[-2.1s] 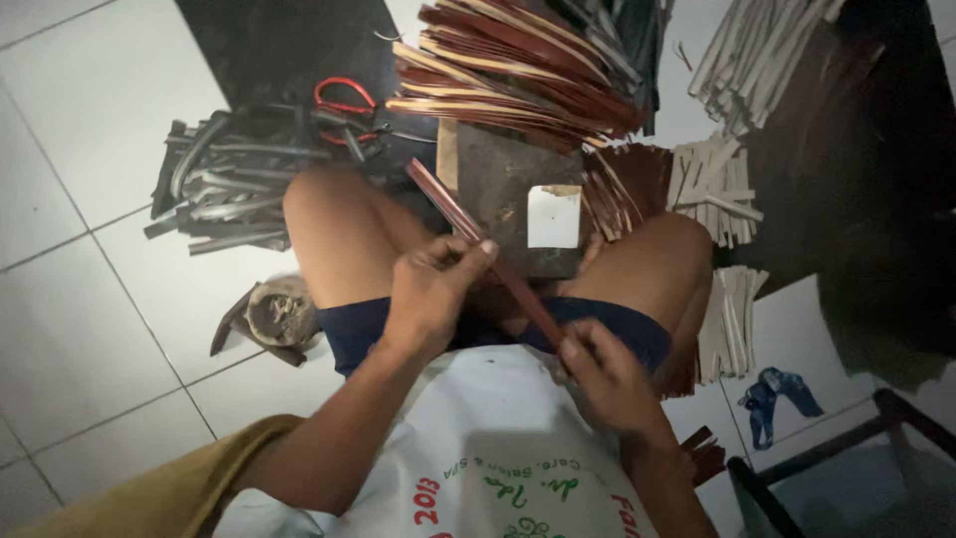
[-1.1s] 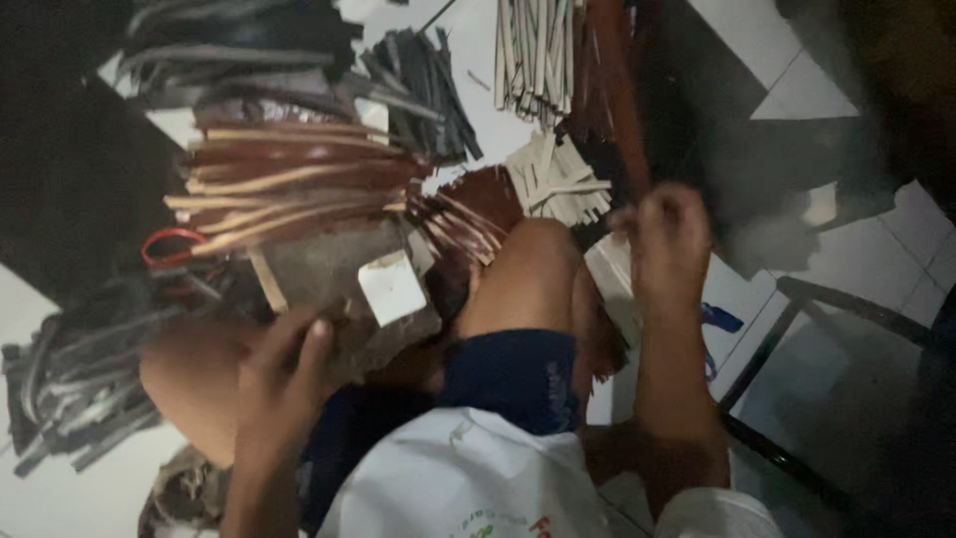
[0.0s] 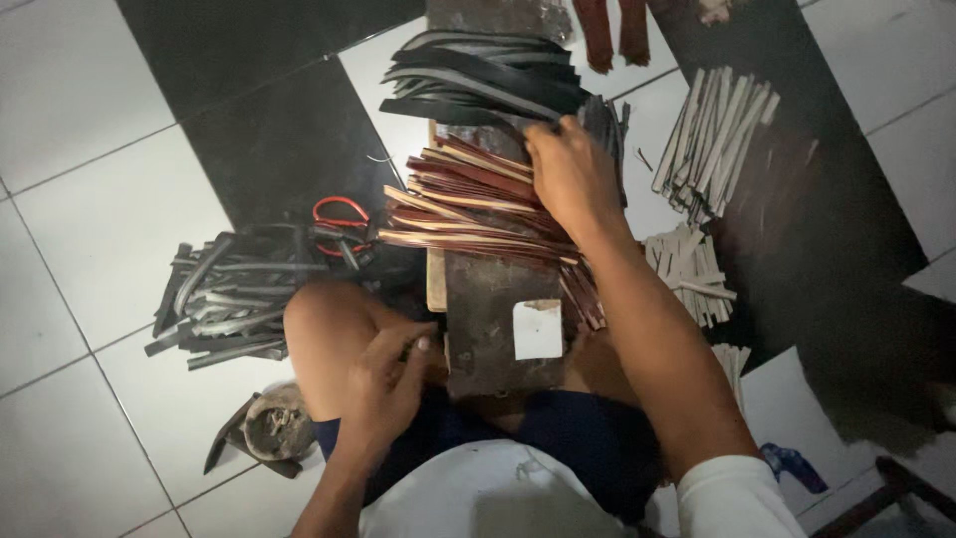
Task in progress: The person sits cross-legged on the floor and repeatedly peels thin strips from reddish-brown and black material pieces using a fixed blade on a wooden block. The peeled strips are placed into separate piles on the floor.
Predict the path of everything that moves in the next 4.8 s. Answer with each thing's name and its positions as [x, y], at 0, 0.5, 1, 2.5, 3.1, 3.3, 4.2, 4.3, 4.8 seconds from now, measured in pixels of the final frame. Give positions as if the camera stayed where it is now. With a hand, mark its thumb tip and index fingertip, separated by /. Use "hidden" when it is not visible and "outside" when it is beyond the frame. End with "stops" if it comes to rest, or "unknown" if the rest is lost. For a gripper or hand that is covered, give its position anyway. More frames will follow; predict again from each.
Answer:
black strip: [500, 99] [491, 349] [488, 350] hidden hidden hidden hidden hidden hidden
left hand: [426, 340]/[431, 323] [442, 288]/[453, 273] [450, 318]/[438, 300] [428, 321]/[428, 308] [438, 316]/[428, 306] [438, 318]/[430, 302] [427, 354]/[436, 315] [423, 340]/[428, 302] [432, 348]/[445, 309]
right hand: [530, 140]/[528, 124] [541, 384]/[520, 367] [510, 220]/[507, 194] [471, 333]/[474, 331] [469, 338]/[470, 338] [478, 347]/[480, 342] [471, 338]/[480, 325] [465, 323]/[473, 305] [484, 334]/[489, 319]

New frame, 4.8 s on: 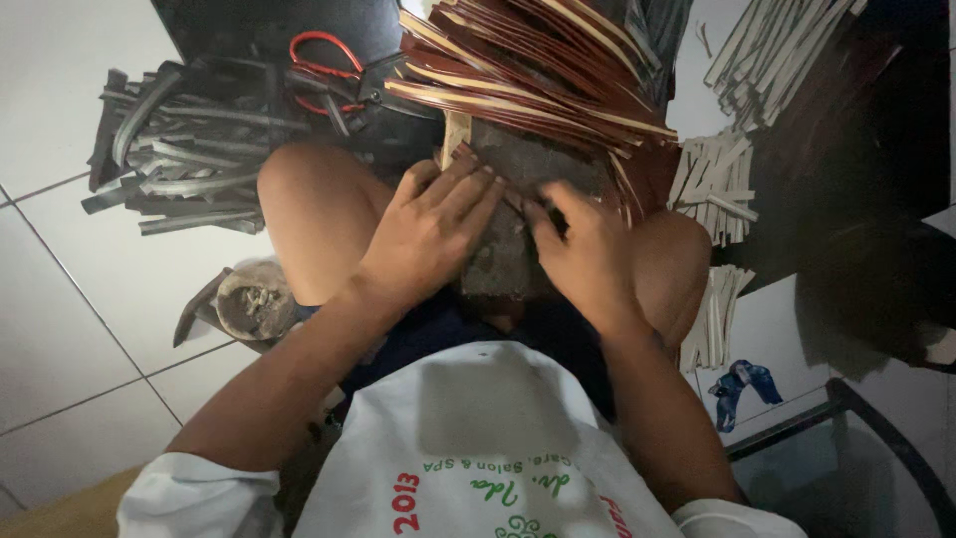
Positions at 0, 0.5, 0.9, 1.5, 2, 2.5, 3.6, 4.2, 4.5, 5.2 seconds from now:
reddish-brown strip: [535, 214] [536, 217] [533, 216] [538, 220] [534, 220] [518, 205] [490, 178] [493, 186] stops
left hand: [476, 222]/[497, 176] [482, 227]/[499, 187] [494, 240]/[515, 198] [506, 245]/[529, 209] [521, 253]/[540, 216] [519, 253]/[544, 214] [522, 261]/[550, 224] [526, 271]/[558, 238] [530, 270]/[561, 239] [540, 287]/[576, 252]
right hand: [532, 214]/[539, 198] [541, 222]/[546, 209] [540, 226]/[548, 217] [564, 246]/[563, 227] [577, 255]/[578, 236] [564, 243]/[564, 227] [565, 245]/[569, 238] [586, 262]/[588, 253] [584, 268]/[592, 257] [582, 303]/[580, 270]

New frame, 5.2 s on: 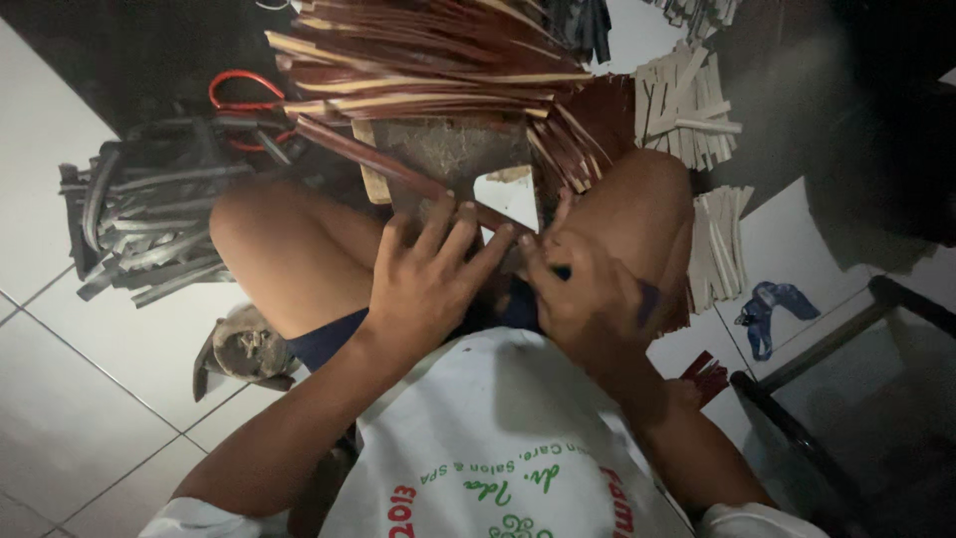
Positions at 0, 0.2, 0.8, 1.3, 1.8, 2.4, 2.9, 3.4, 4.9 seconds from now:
reddish-brown strip: [411, 178] [405, 172] [427, 203] [487, 251] [668, 131] hidden hidden hidden hidden
black strip: hidden hidden hidden hidden hidden hidden hidden outside [454, 196]
left hand: [482, 268]/[507, 224] [472, 260]/[506, 217] [503, 263]/[503, 254] [417, 197]/[421, 207] [443, 157]/[461, 118] [390, 211]/[400, 201] [344, 210]/[353, 192] outside [401, 177]/[371, 140]
right hand: [537, 272]/[524, 240] [540, 269]/[526, 238] [523, 256]/[521, 242] [585, 333]/[586, 330] [701, 276]/[703, 263] [690, 80]/[701, 63] outside outside [490, 192]/[491, 179]

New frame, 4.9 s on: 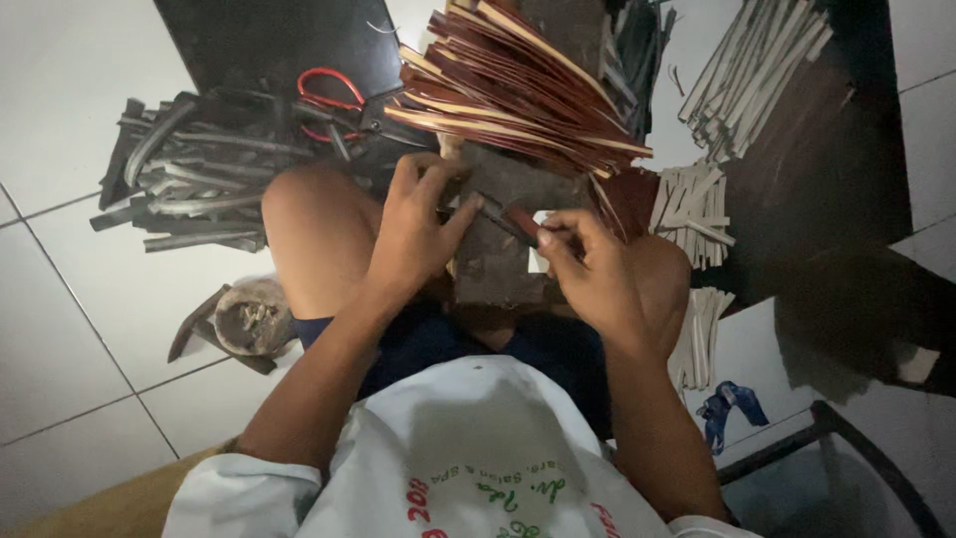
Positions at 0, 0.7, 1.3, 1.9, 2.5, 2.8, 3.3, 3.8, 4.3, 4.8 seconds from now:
reddish-brown strip: [565, 260] [528, 234] [530, 240] [531, 241] [531, 239] [532, 235] [524, 222] [523, 222] [522, 225] [523, 231]
left hand: [473, 203]/[461, 166] [461, 195]/[452, 169] [475, 198]/[454, 166] [472, 200]/[453, 168] [470, 233]/[491, 213] [469, 245]/[487, 206] [455, 229]/[468, 184] [461, 232]/[480, 195] [474, 250]/[496, 205] [492, 250]/[508, 214]
right hand: [543, 237]/[543, 227] [512, 221]/[516, 224] [509, 220]/[513, 223] [505, 218]/[513, 224] [511, 226]/[531, 233] [507, 217]/[528, 214] [512, 212]/[523, 195] [523, 220]/[536, 212] [521, 225]/[535, 216] [556, 249]/[564, 250]

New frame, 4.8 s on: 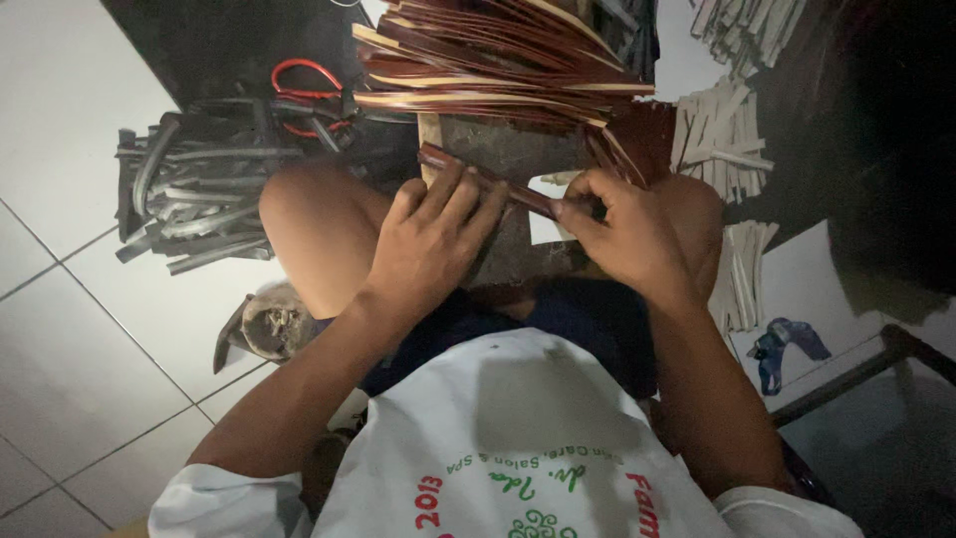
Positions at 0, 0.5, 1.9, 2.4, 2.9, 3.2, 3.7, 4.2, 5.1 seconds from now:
reddish-brown strip: [520, 194] [518, 197] [485, 180] [486, 183] [485, 186] [483, 187] [481, 183] [489, 228] [601, 224]
left hand: [487, 221]/[498, 179] [509, 239]/[524, 194] [511, 238]/[528, 195] [530, 242]/[552, 200] [533, 255]/[559, 216] [545, 259]/[571, 220] [547, 259]/[569, 222] [550, 278]/[555, 275] [511, 161]/[522, 119]
right hand: [559, 208]/[570, 207] [554, 209]/[567, 206] [562, 212]/[574, 207] [588, 223]/[589, 218] [604, 221]/[589, 219] [594, 219]/[580, 223] [580, 223]/[578, 226] [583, 298]/[575, 300] [664, 319]/[658, 317]

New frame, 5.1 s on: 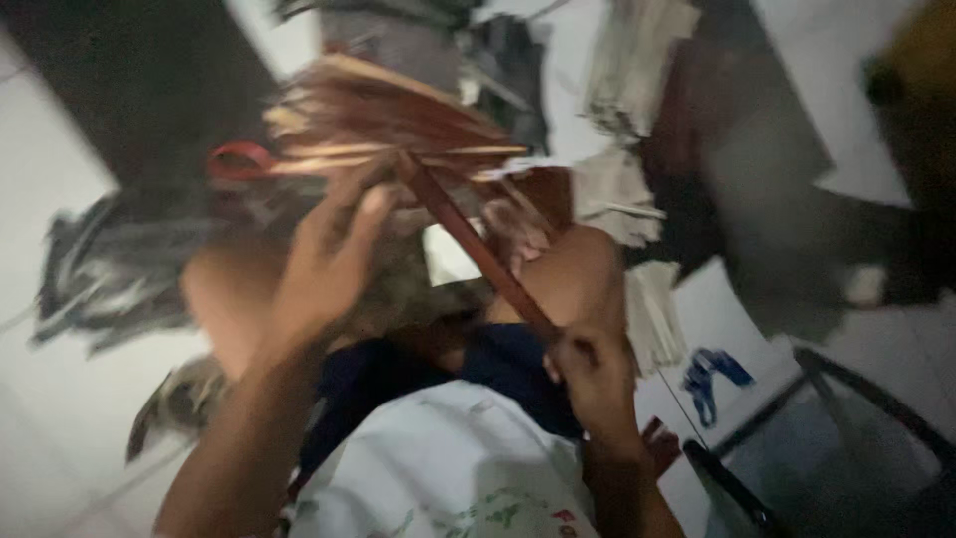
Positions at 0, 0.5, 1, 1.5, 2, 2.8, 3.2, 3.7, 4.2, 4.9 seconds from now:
reddish-brown strip: [481, 254] [724, 107] hidden hidden hidden hidden hidden hidden hidden hidden
black strip: hidden hidden hidden [337, 5] [399, 246] [426, 254] [431, 252] [425, 251] hidden hidden
reddish-brown strip: hidden hidden hidden hidden hidden [374, 63] [361, 51] [361, 62] [425, 252] [429, 259]
left hand: [378, 197]/[392, 167] [364, 255]/[366, 245] [355, 241]/[363, 231] [342, 237]/[342, 217] [336, 225]/[324, 209] [357, 228]/[342, 217] [356, 225]/[348, 215] [345, 229]/[343, 211] [342, 228]/[344, 213] [351, 223]/[343, 212]
right hand: [560, 341]/[557, 341] [700, 146]/[687, 153] [415, 21]/outside [391, 49]/[394, 20] [452, 267]/[455, 234] [433, 94]/[429, 79] [397, 85]/[399, 50] [427, 107]/[421, 80] [408, 240]/[416, 251] [405, 235]/[411, 250]

